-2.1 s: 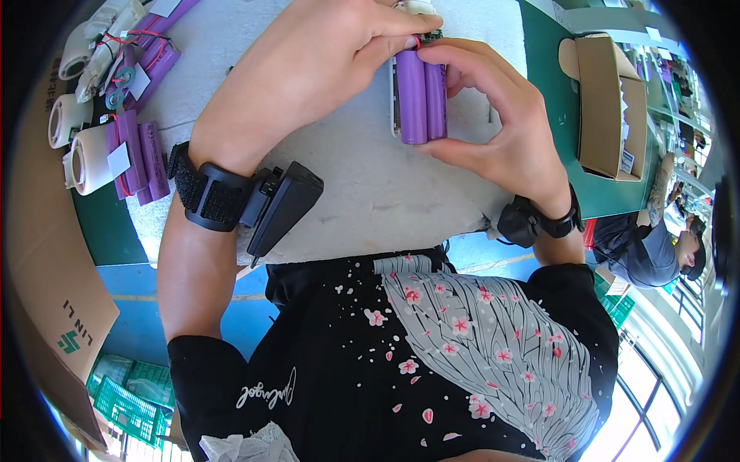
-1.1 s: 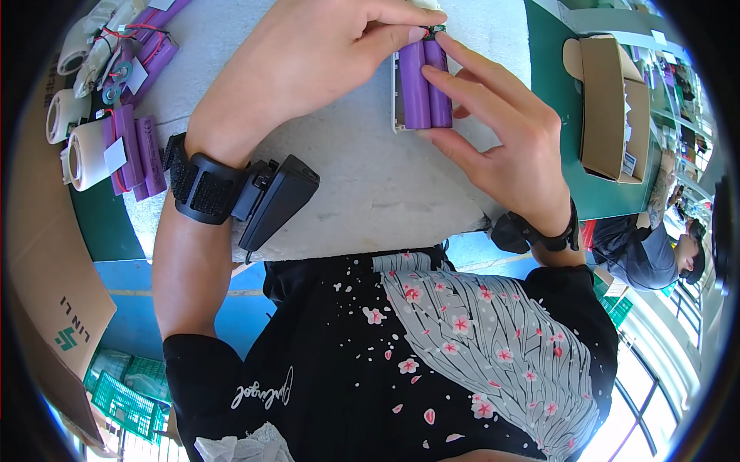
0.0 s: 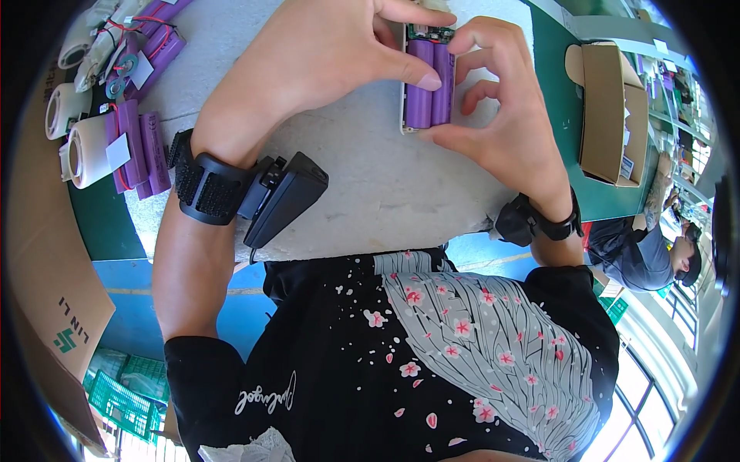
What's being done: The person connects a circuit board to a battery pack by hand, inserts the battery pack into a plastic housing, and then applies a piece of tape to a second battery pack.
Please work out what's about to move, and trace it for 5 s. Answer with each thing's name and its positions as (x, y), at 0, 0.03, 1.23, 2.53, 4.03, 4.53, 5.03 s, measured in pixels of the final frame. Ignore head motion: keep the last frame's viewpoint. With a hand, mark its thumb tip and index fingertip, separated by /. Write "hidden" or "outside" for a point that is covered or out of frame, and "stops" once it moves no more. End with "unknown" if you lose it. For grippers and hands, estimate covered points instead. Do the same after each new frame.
purple battery pack: (428, 84) (431, 82) outside hidden hidden hidden hidden
white plastic fan housing: (428, 30) (430, 27) outside hidden hidden hidden hidden
purple battery pack with red lead: (155, 61) (155, 61) (155, 61) outside outside outside outside
left hand: (437, 64)/(457, 21) (436, 64)/(462, 18) (399, 40)/outside outside outside outside outside
right hand: (434, 126)/(447, 53) (433, 127)/(445, 47) outside (380, 6)/outside (420, 9)/(411, 11) (426, 13)/(415, 18) (415, 6)/(407, 20)

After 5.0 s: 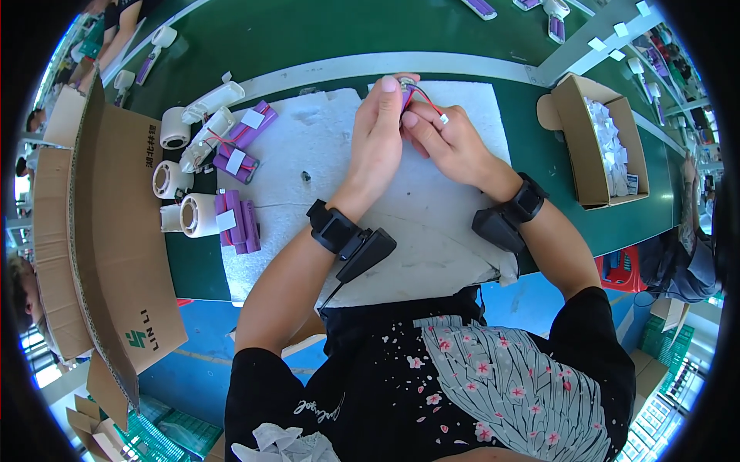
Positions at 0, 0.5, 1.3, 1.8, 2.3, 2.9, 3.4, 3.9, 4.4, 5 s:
purple battery pack with red lead: (407, 98) (412, 92) (401, 103) (393, 99) (384, 93) (376, 91) stops
white tape backing square: hidden hidden (408, 123) (413, 117) (411, 111) (404, 102) stops
left hand: (384, 76)/(420, 83) (403, 78)/(421, 75) (379, 72)/(418, 85) (397, 87)/(402, 66) (409, 105)/(393, 65) (403, 95)/(383, 63) (408, 95)/(385, 65) stops
right hand: (404, 122)/(405, 132) (412, 121)/(408, 129) (418, 124)/(418, 135) (421, 116)/(422, 128) (421, 102)/(414, 111) (410, 109)/(406, 103) (412, 106)/(409, 100) (412, 104)/(407, 97) (413, 105)/(406, 92) (412, 115)/(398, 81)

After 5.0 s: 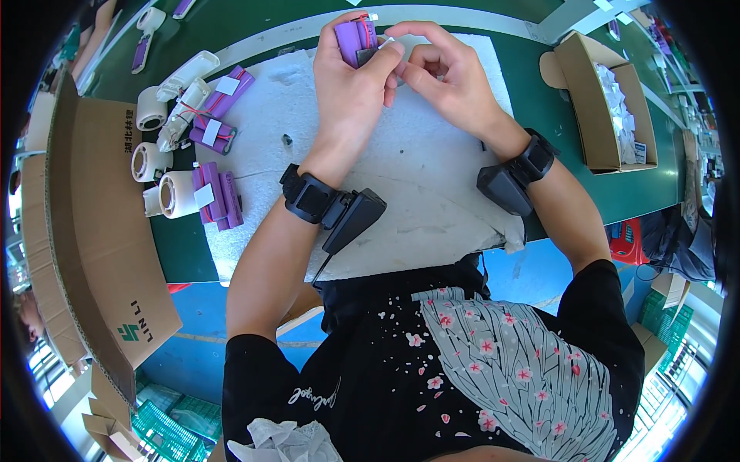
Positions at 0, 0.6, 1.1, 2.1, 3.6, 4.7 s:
purple battery pack with red lead: (358, 45) (359, 48) (362, 49) (369, 51) (376, 54) (380, 55)
white tape backing square: (388, 45) (391, 51) (391, 52) (394, 55) (391, 63) (392, 65)
left hand: (400, 43)/(371, 19) (392, 39)/(370, 23) (391, 43)/(374, 22) (384, 48)/(382, 21) (381, 49)/(384, 16) (384, 53)/(392, 20)
right hand: (403, 69)/(386, 33) (400, 66)/(383, 34) (400, 64)/(385, 36) (404, 63)/(390, 35) (400, 66)/(400, 32) (400, 65)/(403, 30)

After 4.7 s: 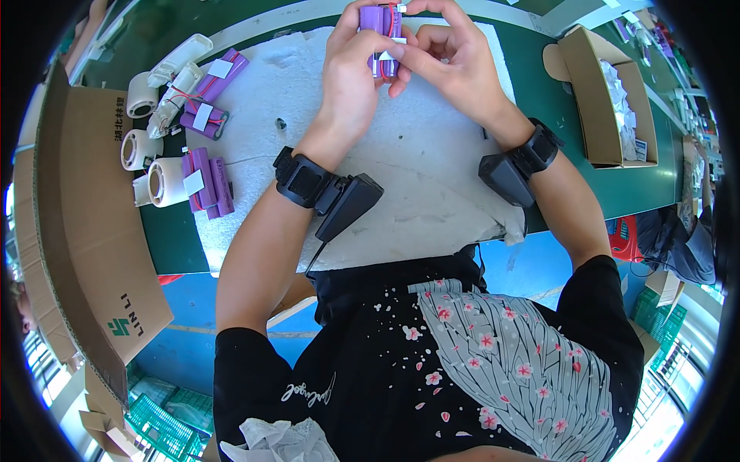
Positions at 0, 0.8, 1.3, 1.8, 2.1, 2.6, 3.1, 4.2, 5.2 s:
white tape backing square: (393, 49) (403, 46) (401, 48) (399, 49) (401, 45) (398, 44) (406, 33) stops
left hand: (385, 36)/(394, 4) (398, 40)/outside (397, 41)/outside (390, 36)/outside (386, 35)/outside (386, 36)/outside (417, 43)/outside (409, 52)/outside (403, 49)/outside
right hand: (402, 49)/(406, 14) (416, 54)/(430, 21) (406, 43)/(418, 9) (403, 44)/(414, 12) (396, 50)/(408, 4) (401, 48)/(410, 9) (431, 51)/(426, 54) (412, 37)/(409, 43) (412, 41)/(410, 46)

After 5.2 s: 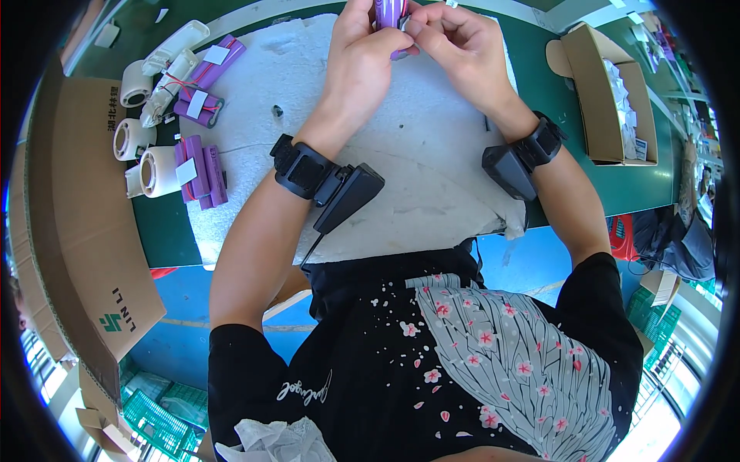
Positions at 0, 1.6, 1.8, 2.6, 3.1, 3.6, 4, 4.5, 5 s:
purple battery pack with red lead: (390, 20) (398, 33) (395, 34) (399, 33) (398, 34) stops
white tape backing square: (405, 23) (412, 30) (408, 31) (408, 31) (407, 30) (405, 30) (404, 31) (402, 35) (398, 38)
left hand: (407, 38)/outside (385, 10)/outside (372, 10)/outside outside outside outside outside outside/(403, 4) outside/(412, 1)
right hand: (415, 30)/(413, 35) (407, 38)/(419, 9) (400, 41)/(413, 8) stops

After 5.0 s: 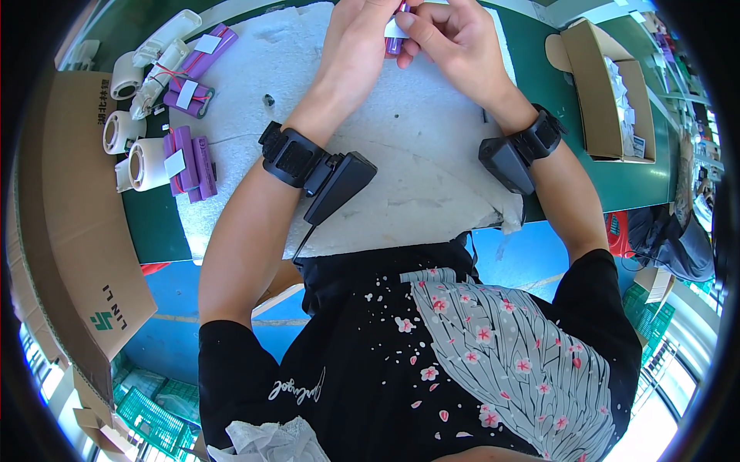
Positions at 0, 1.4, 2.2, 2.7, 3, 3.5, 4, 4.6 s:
purple battery pack with red lead: (395, 28) (392, 23) (383, 21) (381, 19) (381, 16) (378, 5) outside outside
white tape backing square: (395, 27) hidden (385, 28) (396, 23) (402, 21) (412, 17) hidden hidden
right hand: (411, 26)/(417, 8) (397, 35)/(393, 7) (384, 32)/(395, 27) (387, 28)/(388, 29) (391, 31)/(388, 31) (431, 22)/(428, 23) (599, 4)/(600, 1) outside

